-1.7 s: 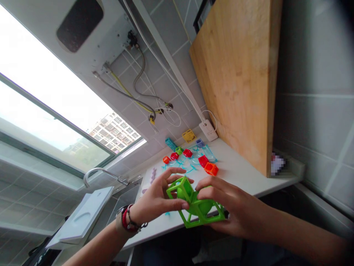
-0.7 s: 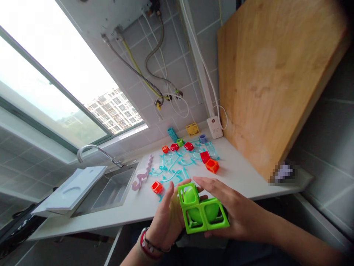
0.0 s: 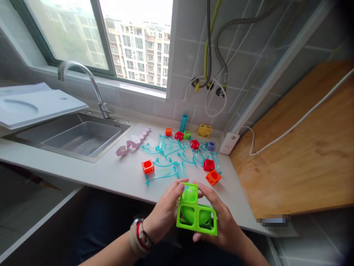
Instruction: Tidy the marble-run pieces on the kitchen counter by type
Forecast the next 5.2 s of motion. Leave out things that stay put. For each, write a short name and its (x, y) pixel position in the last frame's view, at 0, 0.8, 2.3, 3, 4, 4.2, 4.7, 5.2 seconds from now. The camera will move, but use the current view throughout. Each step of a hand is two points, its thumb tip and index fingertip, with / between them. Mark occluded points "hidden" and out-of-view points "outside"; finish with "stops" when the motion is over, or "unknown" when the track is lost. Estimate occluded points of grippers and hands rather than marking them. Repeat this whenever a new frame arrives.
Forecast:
L-shaped green cube assembly: (195, 213) (143, 141) (137, 144) (143, 148) (146, 151) stops
single green cube: (188, 135) (188, 135) hidden (166, 135) (152, 141) stops
left hand: (183, 183)/(191, 181) (141, 133)/(143, 131) (134, 134)/(140, 135) (142, 138)/(147, 138) (145, 141)/(152, 139) (146, 144)/(153, 140) (143, 143)/(153, 140) (124, 142)/(141, 133)
right hand: (193, 246)/(199, 188) (194, 139)/(192, 138) unknown

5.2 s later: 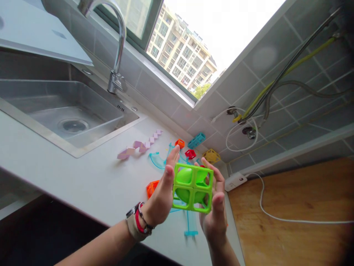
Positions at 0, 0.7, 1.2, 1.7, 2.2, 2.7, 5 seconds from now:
L-shaped green cube assembly: (189, 191) (189, 196) (191, 189) (193, 200) (185, 191) (187, 195) (221, 255)
single green cube: (203, 179) (204, 183) (205, 177) (212, 184) (220, 182) (213, 185) (238, 251)
left hand: (169, 164)/(179, 150) (181, 175)/(187, 157) (206, 195)/(191, 157) (203, 202)/(200, 171) (189, 165)/(192, 164) (194, 174)/(195, 168) outside/(219, 213)

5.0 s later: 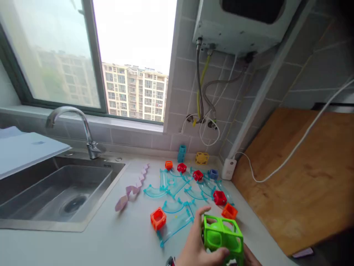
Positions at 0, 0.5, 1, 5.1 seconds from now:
L-shaped green cube assembly: (219, 242) (207, 239) (194, 236) (196, 159)
single green cube: (230, 231) (214, 225) (200, 220) (198, 156)

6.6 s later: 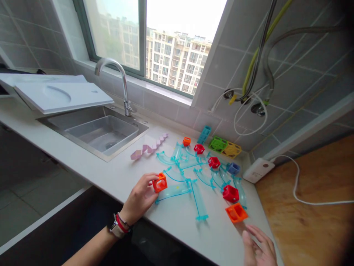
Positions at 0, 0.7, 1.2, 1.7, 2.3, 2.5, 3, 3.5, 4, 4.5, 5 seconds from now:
orange cube with round hole: (160, 183) (151, 187) (150, 185) (175, 238) (172, 251) (171, 251) (173, 257) (220, 230) (189, 197) (187, 189) (179, 181)
orange cube with slots: (236, 214) (236, 213) (241, 217) (216, 230) (194, 237) (192, 235) (188, 238) (239, 232) (204, 195) (200, 184) (194, 176)
orange cube: (187, 141) (187, 141) (187, 141) (187, 141) (187, 141) (187, 141) (187, 141) (187, 141) (187, 141) (185, 141) (192, 132)
left hand: (155, 191)/(159, 181) (155, 195)/(148, 187) (151, 191)/(150, 179) (178, 249)/(181, 218) outside/(185, 234) (179, 265)/(184, 235) (182, 265)/(184, 246) (232, 261)/(218, 232) (195, 212)/(190, 195) (187, 194)/(187, 185) (187, 192)/(185, 181)

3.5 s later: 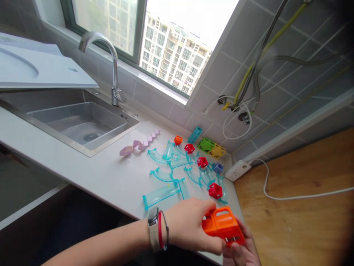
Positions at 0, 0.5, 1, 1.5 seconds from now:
orange cube with round hole: (211, 225) (185, 196) (182, 188) (175, 180)
orange cube with slots: (228, 225) (184, 174) (178, 166) (174, 158)
orange cube: (178, 140) (178, 140) (177, 140) (186, 132)
left hand: (224, 252)/(212, 227) (191, 210)/(187, 194) (182, 192)/(183, 185) (184, 191)/(182, 181)
right hand: (235, 239)/(233, 218) (190, 148)/(190, 148) (180, 143)/(177, 135) (184, 136)/(188, 130)

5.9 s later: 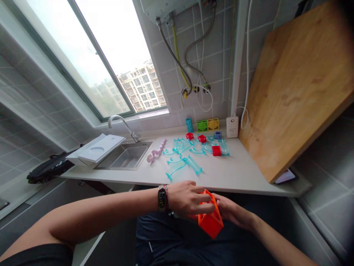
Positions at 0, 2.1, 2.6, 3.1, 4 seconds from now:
orange cube with round hole: (205, 202) (187, 129) (191, 127) (196, 127) (187, 126)
orange cube with slots: (209, 213) (185, 125) (190, 123) (195, 123) (187, 121)
orange cube: (212, 224) (186, 120) (190, 119) (195, 117) (187, 117)
left hand: (206, 217)/(210, 209) (187, 127)/(186, 127) (193, 127)/(191, 125) (198, 125)/(197, 124) (174, 173)/(177, 170)

